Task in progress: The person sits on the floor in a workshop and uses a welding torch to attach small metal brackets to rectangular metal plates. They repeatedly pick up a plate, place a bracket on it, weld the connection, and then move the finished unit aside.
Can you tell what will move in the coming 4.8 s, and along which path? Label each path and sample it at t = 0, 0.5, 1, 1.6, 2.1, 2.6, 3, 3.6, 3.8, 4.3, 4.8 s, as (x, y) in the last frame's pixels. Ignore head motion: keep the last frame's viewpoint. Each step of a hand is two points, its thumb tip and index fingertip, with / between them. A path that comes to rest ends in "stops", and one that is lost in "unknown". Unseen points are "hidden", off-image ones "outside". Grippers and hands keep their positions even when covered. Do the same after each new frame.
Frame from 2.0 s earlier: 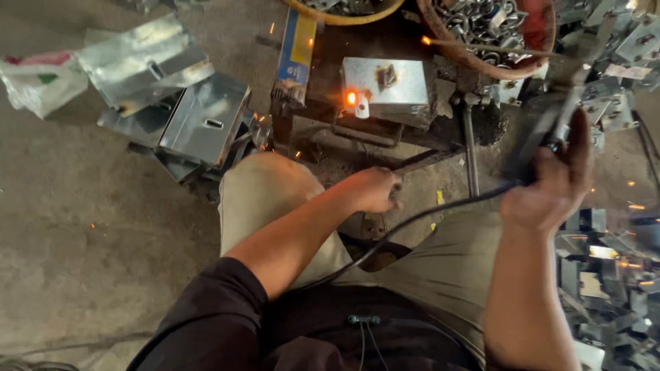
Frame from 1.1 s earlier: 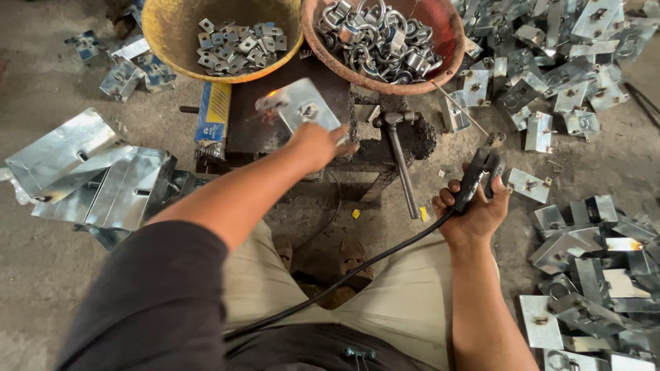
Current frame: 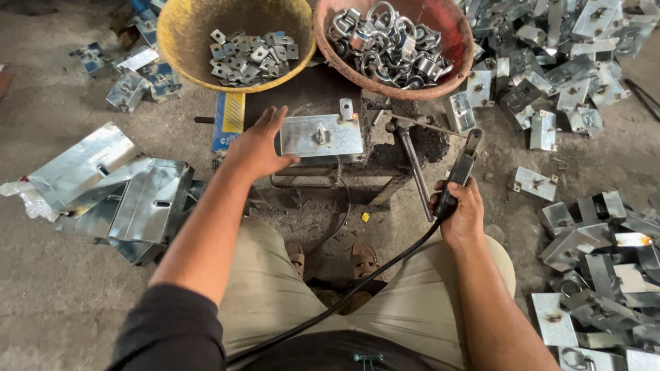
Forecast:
black welding electrode holder: (461, 172) (453, 173) (454, 171) (427, 168) (378, 187) (374, 192) (375, 193) (373, 190) (374, 189) (375, 187) (377, 182)
small metal bracket with hole: hidden hidden (322, 197) (298, 151) (299, 151) (302, 153) (302, 153) hidden hidden hidden hidden
left hand: (297, 162)/(282, 104) (329, 221)/(339, 210) (324, 200)/(321, 193) (296, 154)/(300, 160) stops
right hand: (452, 186)/(455, 175) (445, 185)/(449, 175) (446, 185)/(450, 171) (408, 189)/(429, 163) (353, 216)/(385, 182) (351, 220)/(379, 183) (353, 219)/(381, 185) (352, 220)/(373, 186) (353, 218)/(372, 188) (355, 215)/(371, 182) (365, 213)/(375, 182)

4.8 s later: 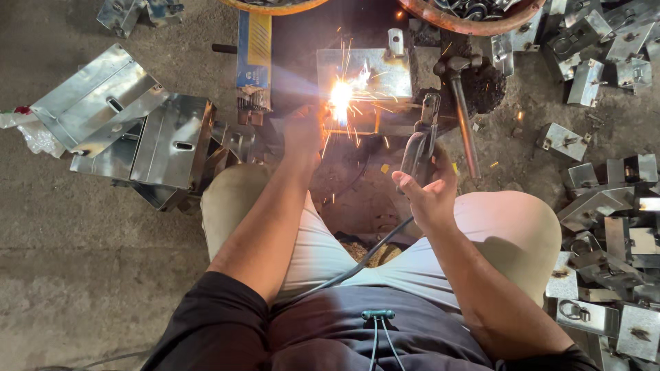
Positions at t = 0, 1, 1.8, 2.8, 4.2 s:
black welding electrode holder: (421, 142) (299, 177) (212, 156) (201, 158) (203, 161)
left hand: (321, 103)/(326, 111) (325, 100)/(332, 105) (372, 128)/(373, 132) (383, 129)/(383, 127) (382, 160)/(385, 148)
right hand: (402, 176)/(418, 143) (329, 203)/(326, 174) (263, 178)/(255, 158) (266, 182)/(256, 159) (267, 175)/(255, 154)

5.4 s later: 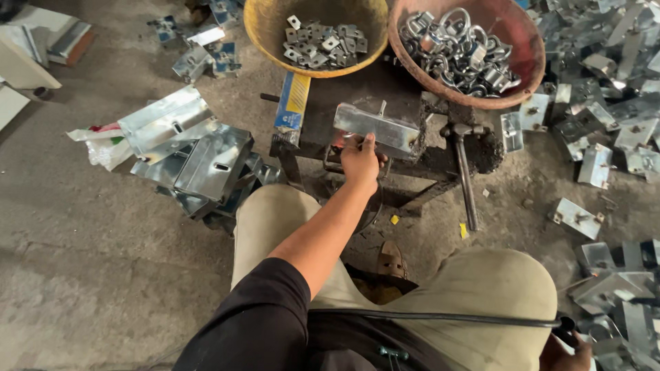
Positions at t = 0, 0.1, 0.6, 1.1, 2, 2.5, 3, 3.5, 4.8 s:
metal plate with welded tabs: (376, 130) (370, 128) (209, 36) (192, 90) stops
slotted rectangular metal plate: (167, 124) (167, 124) (167, 123) (167, 123) (344, 148) (358, 169) (369, 175) stops
left hand: (370, 133)/(373, 141) (365, 129)/(366, 137) (171, 16)/(179, 28) (177, 138)/(158, 138) (345, 154)/(337, 156) (323, 167)/(328, 164) (442, 110)/(443, 85) (437, 96)/(427, 78) (442, 203)/(438, 198)
right hand: (577, 322)/(551, 308) (584, 313)/(561, 304) (587, 298)/(570, 293) (585, 248)/(579, 243) (425, 188)/(430, 183) (418, 208)/(422, 204) (404, 210)/(406, 202) (404, 203)/(405, 197) (466, 189)/(432, 173)

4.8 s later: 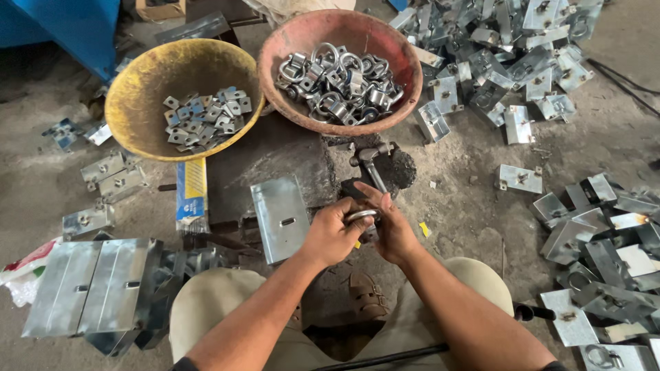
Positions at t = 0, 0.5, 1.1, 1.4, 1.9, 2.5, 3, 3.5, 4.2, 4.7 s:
slotted rectangular metal plate: (282, 218) (282, 218) (282, 218) (287, 217) (284, 215) (278, 219) (295, 215) (306, 207) (275, 171) (290, 164)
steel ring with clasp: (360, 215) (351, 229) (318, 207) (288, 194) (287, 189) (282, 190) (295, 195) (297, 179) (294, 164) (292, 154)
metal-handled ball-peen hammer: (375, 175) (375, 175) (375, 175) (386, 171) (370, 188) (424, 211) (555, 268) (308, 246) (386, 168) (384, 182)
left hand: (371, 221)/(368, 215) (350, 232)/(339, 224) (308, 190)/(314, 191) (287, 178)/(282, 170) (285, 171)/(283, 164) (279, 172)/(277, 162) (287, 180)/(283, 168) (286, 172)/(277, 168) (282, 179)/(277, 174) (294, 157)/(288, 143)
right hand: (389, 197)/(358, 187) (350, 248)/(353, 200) (351, 231)/(364, 185) (397, 202)/(416, 173) (393, 225)/(405, 217) (388, 255)/(393, 242) (506, 246)/(505, 220) (367, 262)/(377, 259) (414, 190)/(418, 175) (510, 213)/(525, 196)

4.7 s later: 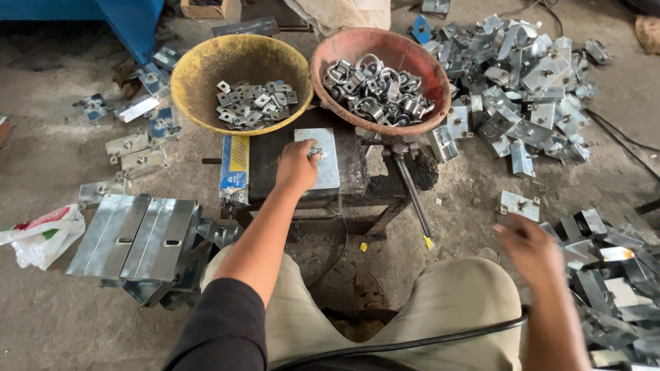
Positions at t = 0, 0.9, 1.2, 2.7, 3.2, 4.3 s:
black welding electrode holder: hidden (500, 196) (414, 196) (368, 195) (361, 197) (392, 182)
left hand: (317, 156)/(314, 143) (313, 154)/(312, 149) (311, 156)/(310, 153) (305, 157)/(313, 152) (308, 152)/(310, 151) (301, 148)/(296, 140)
right hand: (500, 233)/(512, 221) (528, 194)/(493, 189) (393, 198)/(412, 192) (349, 208)/(374, 183) (342, 214)/(369, 183) (370, 192)/(393, 175)

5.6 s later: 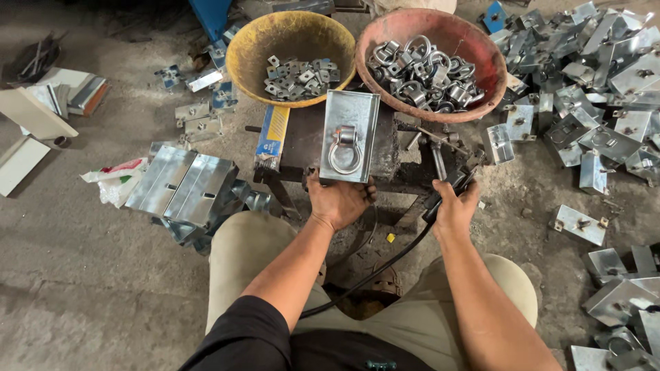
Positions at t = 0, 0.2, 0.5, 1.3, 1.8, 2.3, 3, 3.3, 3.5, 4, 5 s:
black welding electrode holder: (455, 185) (457, 188) (430, 194) (393, 177) (395, 176) (395, 176) (425, 170) (370, 197) (332, 200) (324, 195) (322, 193)
slotted rectangular metal plate: (350, 136) (355, 134) (347, 157) (349, 149) (346, 151) (347, 151) stops
left hand: (317, 167)/(361, 171) (322, 160)/(349, 158) (315, 180)/(313, 131) (311, 175)/(313, 130) (313, 176)/(314, 128) (312, 177)/(313, 130) (341, 168)/(334, 139) (376, 257)/(380, 242) (381, 248)/(388, 246) (381, 242)/(387, 241) (385, 246)/(392, 240)
right hand: (437, 183)/(457, 175) (443, 181)/(458, 175) (411, 189)/(429, 177) (377, 186)/(403, 157) (378, 189)/(400, 165) (378, 188)/(404, 163) (413, 176)/(433, 153) (369, 208)/(378, 186) (337, 213)/(339, 194) (326, 208)/(327, 188) (328, 206)/(329, 186)

